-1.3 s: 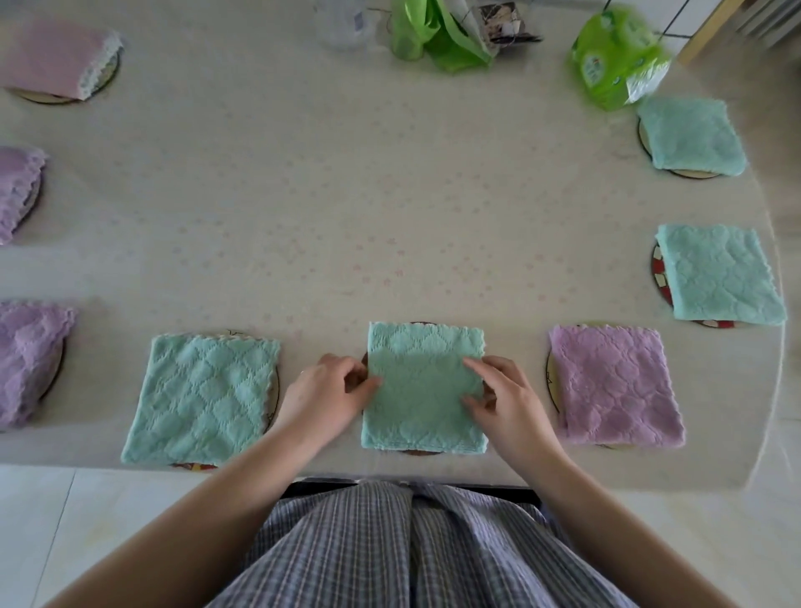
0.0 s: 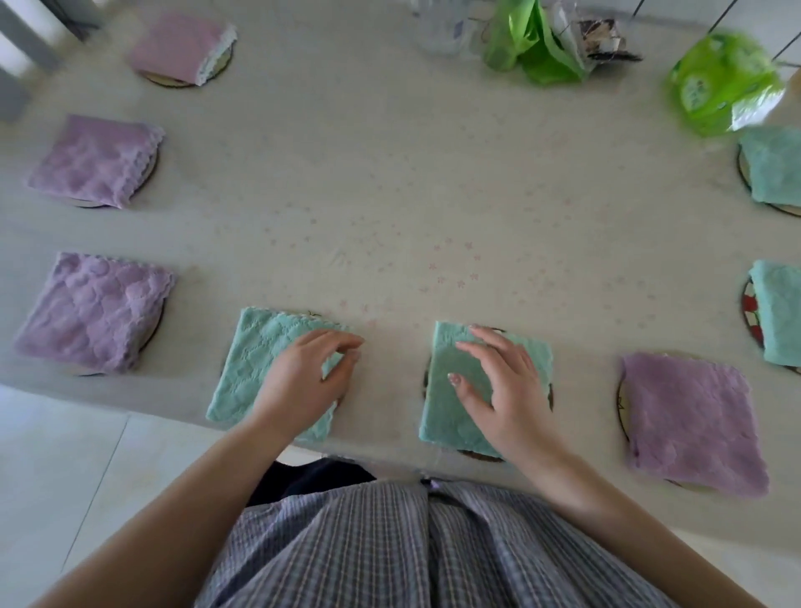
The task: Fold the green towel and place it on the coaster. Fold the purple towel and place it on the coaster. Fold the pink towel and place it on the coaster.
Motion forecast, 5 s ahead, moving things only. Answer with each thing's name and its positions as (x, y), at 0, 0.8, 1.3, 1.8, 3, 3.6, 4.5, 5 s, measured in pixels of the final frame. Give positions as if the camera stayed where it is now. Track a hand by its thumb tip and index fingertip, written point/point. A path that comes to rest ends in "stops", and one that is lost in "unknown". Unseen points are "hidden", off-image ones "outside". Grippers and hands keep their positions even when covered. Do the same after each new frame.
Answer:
green towel: (275, 372) (297, 373) (294, 372) (292, 372) (329, 381) stops
purple towel: (96, 312) (96, 312) (96, 312) (96, 312) (133, 319) (135, 325) (141, 348) (141, 348)
purple towel: (96, 160) (96, 160) (96, 160) (96, 160) (96, 160) (96, 160) (96, 160) (169, 196)
left hand: (353, 352)/(360, 339) (241, 346)/(239, 321) (252, 368)/(261, 319) (247, 397)/(263, 323) (29, 328)/(8, 318) (58, 336)/(78, 262) (18, 181)/(21, 176) (40, 170)/(24, 162)
right hand: (454, 371)/(457, 342) (325, 375)/(332, 343) (286, 378)/(311, 326) (268, 393)/(307, 330) (123, 346)/(143, 296) (78, 344)/(130, 277) (92, 205)/(114, 193) (131, 177)/(145, 180)

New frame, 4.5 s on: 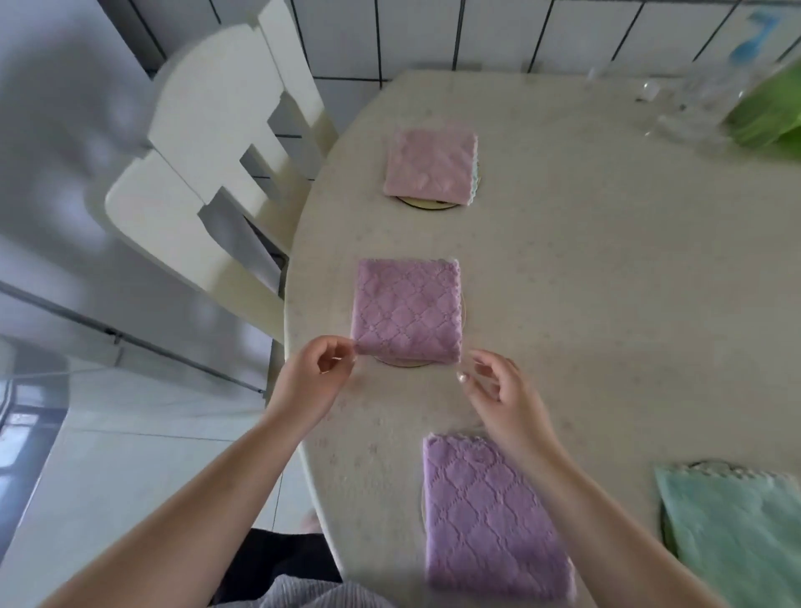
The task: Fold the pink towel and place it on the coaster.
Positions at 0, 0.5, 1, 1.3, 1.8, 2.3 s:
purple towel: (408, 310) (419, 319) (416, 341) (418, 371) stops
left hand: (354, 354)/(358, 349) (358, 333)/(346, 328) (381, 329)/(383, 265) (386, 246)/(385, 229) (396, 179)/(397, 167) (432, 162)/(415, 131)
right hand: (459, 375)/(461, 353) (453, 325)/(458, 323) (408, 320)/(435, 270) (444, 249)/(452, 243) (470, 186)/(465, 168) (439, 166)/(452, 139)

